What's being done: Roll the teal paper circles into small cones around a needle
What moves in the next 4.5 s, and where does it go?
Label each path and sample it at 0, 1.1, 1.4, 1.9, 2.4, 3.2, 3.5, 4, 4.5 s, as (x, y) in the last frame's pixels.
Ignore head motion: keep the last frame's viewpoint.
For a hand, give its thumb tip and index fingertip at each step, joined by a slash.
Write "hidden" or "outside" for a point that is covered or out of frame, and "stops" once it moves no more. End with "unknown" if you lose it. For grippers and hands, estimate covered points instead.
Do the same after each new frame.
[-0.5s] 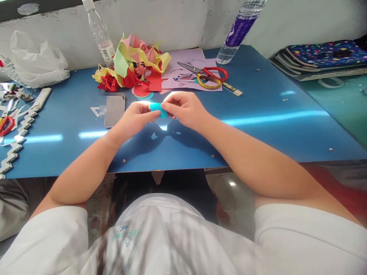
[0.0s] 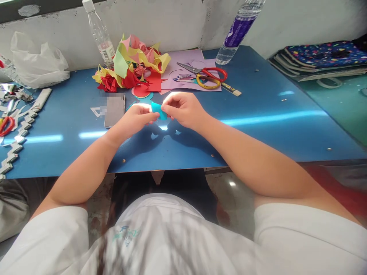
teal paper piece: (159, 110) (158, 105) (159, 104) (158, 103) (158, 102) (158, 104) (158, 106) stops
left hand: (167, 117)/(153, 123) (159, 114)/(154, 105) (156, 113)/(157, 101) (155, 110)/(153, 91) (157, 113)/(154, 97) (158, 111)/(153, 112) (165, 112)/(144, 107) (161, 114)/(145, 107) (164, 115)/(149, 107)
right hand: (153, 108)/(165, 113) (158, 112)/(163, 106) (157, 113)/(164, 101) (158, 112)/(164, 107) (159, 108)/(164, 102) (156, 113)/(162, 112) (154, 114)/(164, 105) (157, 114)/(161, 102) (157, 114)/(161, 98)

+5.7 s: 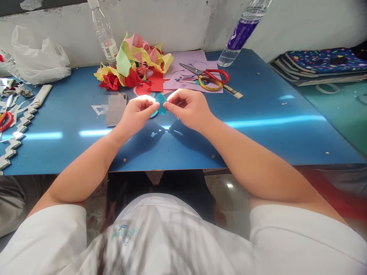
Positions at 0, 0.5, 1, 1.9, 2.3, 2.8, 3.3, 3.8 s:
teal paper piece: (161, 102) (162, 105) stops
left hand: (166, 106)/(151, 114) (169, 109)/(158, 112) (167, 112)/(149, 107) (163, 116)/(153, 105) (162, 115)/(158, 110) (160, 116)/(158, 106) (162, 117)/(158, 104) (164, 118)/(162, 101)
right hand: (158, 106)/(168, 109) (158, 109)/(166, 106) (157, 112)/(165, 102) (156, 111)/(168, 110) (163, 111)/(164, 105) (164, 110)/(163, 106) (166, 106)/(160, 104) (166, 107)/(165, 106)

